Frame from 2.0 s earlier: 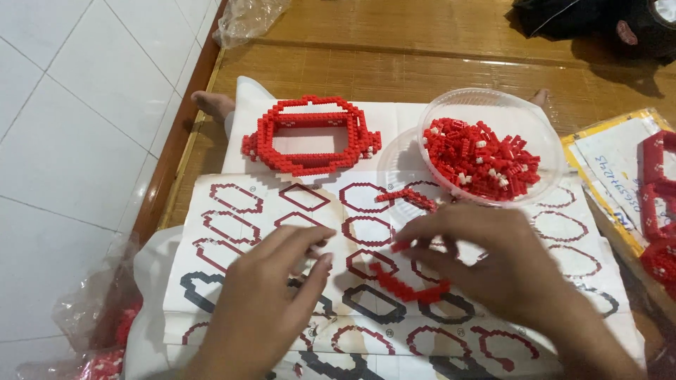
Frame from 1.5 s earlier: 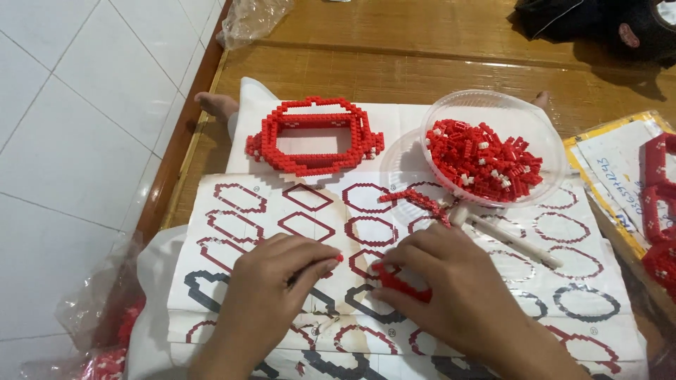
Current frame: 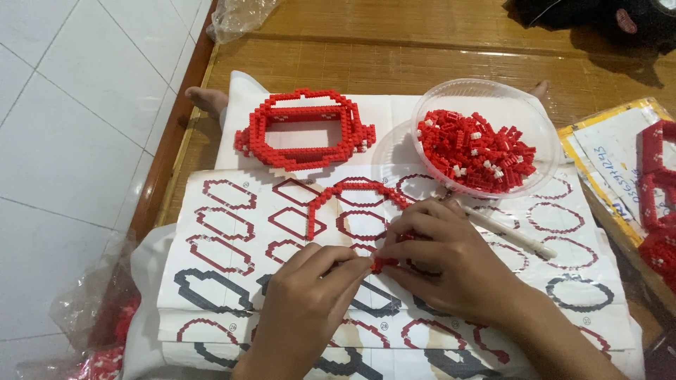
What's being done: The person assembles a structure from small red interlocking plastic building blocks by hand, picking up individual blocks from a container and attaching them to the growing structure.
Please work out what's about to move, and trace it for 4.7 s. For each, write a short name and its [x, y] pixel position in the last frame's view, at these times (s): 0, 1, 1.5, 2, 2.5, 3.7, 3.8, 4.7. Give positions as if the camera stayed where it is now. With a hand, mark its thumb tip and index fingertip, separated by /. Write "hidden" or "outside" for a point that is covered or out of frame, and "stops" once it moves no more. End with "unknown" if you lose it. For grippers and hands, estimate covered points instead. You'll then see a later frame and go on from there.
small red block: hidden hidden hidden hidden hidden [418, 194] [381, 240] [358, 261]
left hand: [360, 278]/[368, 263] [359, 280]/[364, 262] [359, 298]/[363, 257] [346, 293]/[356, 275] [348, 294]/[361, 264] [334, 288]/[353, 236] [348, 283]/[340, 236] [346, 278]/[355, 255]
right hand: [385, 274]/[385, 265] [386, 272]/[386, 266] [393, 268]/[386, 258] [462, 183]/[452, 165] [472, 165]/[464, 157] [437, 213]/[427, 195] [402, 262]/[393, 252] [381, 274]/[376, 264]

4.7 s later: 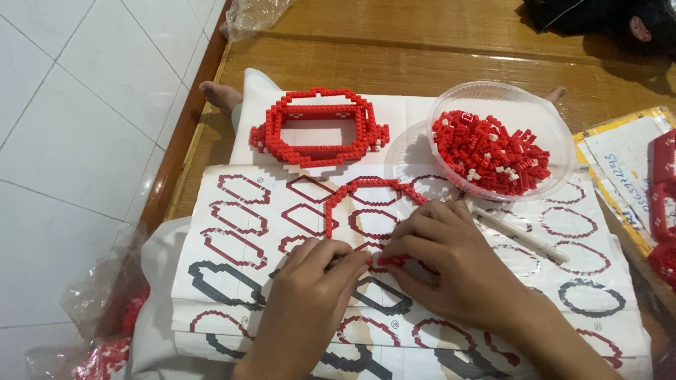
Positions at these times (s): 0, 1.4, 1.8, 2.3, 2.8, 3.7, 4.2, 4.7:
left hand: [357, 277]/[368, 254] [360, 283]/[373, 259] [366, 285]/[371, 267] [357, 296]/[373, 260] [358, 294]/[371, 259] [357, 302]/[372, 262] [354, 306]/[372, 260] [349, 309]/[371, 261]
right hand: [392, 274]/[387, 264] [391, 275]/[387, 264] [393, 275]/[390, 266] [392, 275]/[388, 266] [501, 171]/[490, 157] [526, 163]/[519, 156] [523, 167]/[508, 154] [489, 165]/[476, 158]

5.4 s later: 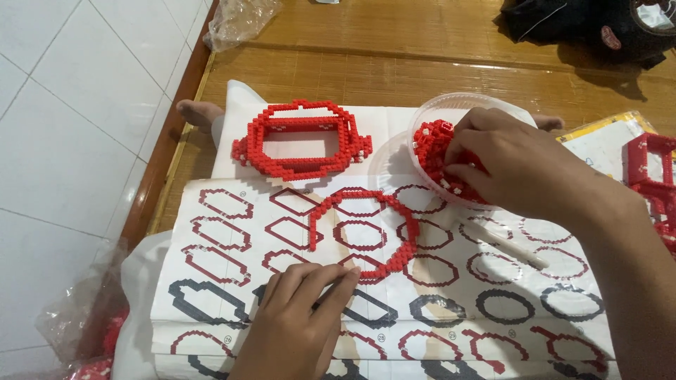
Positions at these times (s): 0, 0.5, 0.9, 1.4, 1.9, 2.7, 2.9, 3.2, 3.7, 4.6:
small red block: hidden [403, 204] [383, 213] [361, 226] [339, 239] stops
left hand: [337, 322]/[356, 272] [335, 318]/[352, 283] [337, 315]/[351, 286] [339, 317]/[356, 270] [338, 311]/[354, 268] [336, 285]/[351, 250] stops
right hand: [455, 170]/[459, 165] [419, 209]/[420, 204] [397, 220]/[399, 214] [389, 307]/[378, 296] [506, 180]/[492, 164] [455, 176]/[452, 167] [457, 172]/[453, 168] [469, 159]/[467, 152] [515, 142]/[503, 112] [505, 160]/[487, 148]

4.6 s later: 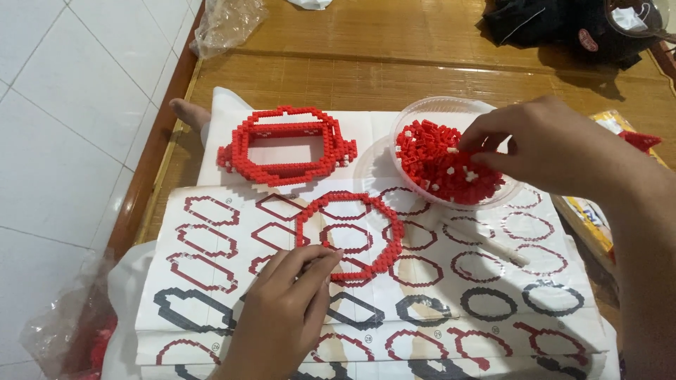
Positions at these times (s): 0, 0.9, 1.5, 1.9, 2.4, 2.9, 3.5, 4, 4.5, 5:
small red block: [325, 244] [325, 244] [325, 244] [325, 244] [325, 244] [325, 244] [325, 244] [328, 243] [308, 251] [310, 274]
small red block: hidden hidden [411, 166] [400, 171] [396, 169] [441, 131] [489, 136] [427, 176] hidden hidden
left hand: [325, 290]/[339, 256] [324, 291]/[338, 256] [407, 185]/[410, 170] [397, 194]/[393, 150] [383, 186]/[379, 156] [429, 149]/[415, 134] [382, 161]/[390, 148] [324, 244]/[325, 242] [301, 253]/[300, 252] [303, 278]/[304, 274]
right hand: [488, 162]/[471, 151] [461, 179]/[456, 178] [421, 192]/[423, 176] [407, 190]/[405, 175] [401, 186]/[405, 171] [443, 141]/[449, 140] [497, 147]/[498, 125] [442, 194]/[432, 174] [375, 264]/[369, 255] [379, 263]/[369, 247]

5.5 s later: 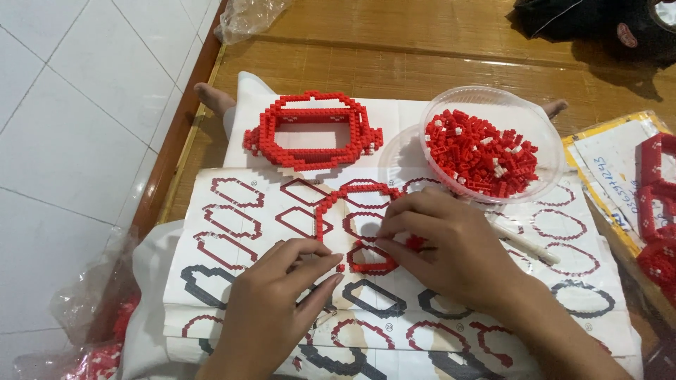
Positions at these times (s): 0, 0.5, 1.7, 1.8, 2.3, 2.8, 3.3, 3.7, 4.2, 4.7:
open ring of red blocks: [371, 227] [372, 223] [372, 225] [372, 225] [373, 226] [373, 226] [375, 228] [382, 236] [396, 249] [400, 247]
small red block: [340, 268] [348, 264] [354, 261] [354, 261] [355, 262] hidden hidden hidden hidden hidden
left hand: [333, 282]/[337, 263] [336, 281]/[347, 267] [339, 277]/[346, 260] [342, 276]/[349, 259] [339, 275]/[345, 257] [342, 282]/[348, 258] [342, 295]/[345, 266] [349, 293]/[348, 261] [376, 302]/[351, 239] [377, 293]/[348, 240]
right hand: [383, 247]/[386, 240] [372, 272]/[365, 262] [367, 273]/[361, 263] [366, 273]/[360, 263] [368, 274]/[360, 264] [369, 273]/[363, 267] [371, 256]/[361, 239] [399, 264]/[399, 252] [398, 278]/[389, 268] [389, 255]/[380, 247]

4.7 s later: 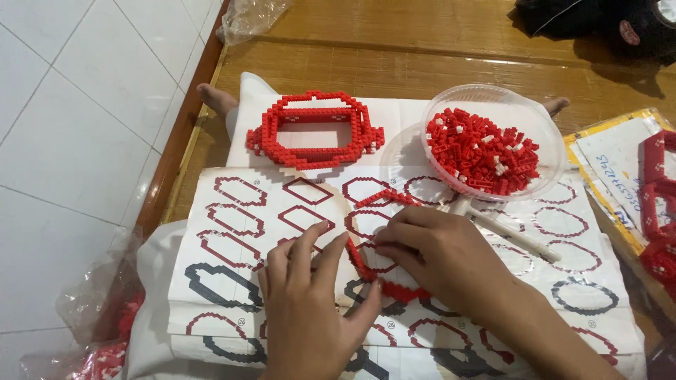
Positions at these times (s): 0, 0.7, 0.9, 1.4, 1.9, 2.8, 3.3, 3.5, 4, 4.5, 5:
open ring of red blocks: [399, 245] [407, 251] [406, 252] [406, 253] [406, 252] [377, 230] [378, 230] [377, 228] [372, 225] stops
small red block: hidden hidden hidden hidden hidden hidden hidden hidden hidden [409, 227] [351, 270]
left hand: [377, 291]/[347, 238] [376, 290]/[357, 239] [377, 288]/[358, 236] [378, 288]/[356, 238] [377, 294]/[358, 242] [352, 281]/[351, 264] [354, 278]/[352, 267] [356, 276]/[355, 265] [361, 274]/[354, 268] [360, 289]/[348, 283] [340, 281]/[343, 271]
right hand: [388, 253]/[380, 245] [382, 250]/[369, 238] [379, 248]/[369, 236] [378, 246]/[368, 235] [380, 247]/[372, 241] [400, 275]/[397, 271] [514, 173]/[494, 147] [496, 156]/[479, 141] [475, 163]/[460, 153] [431, 251]/[419, 240] [379, 280]/[369, 268]

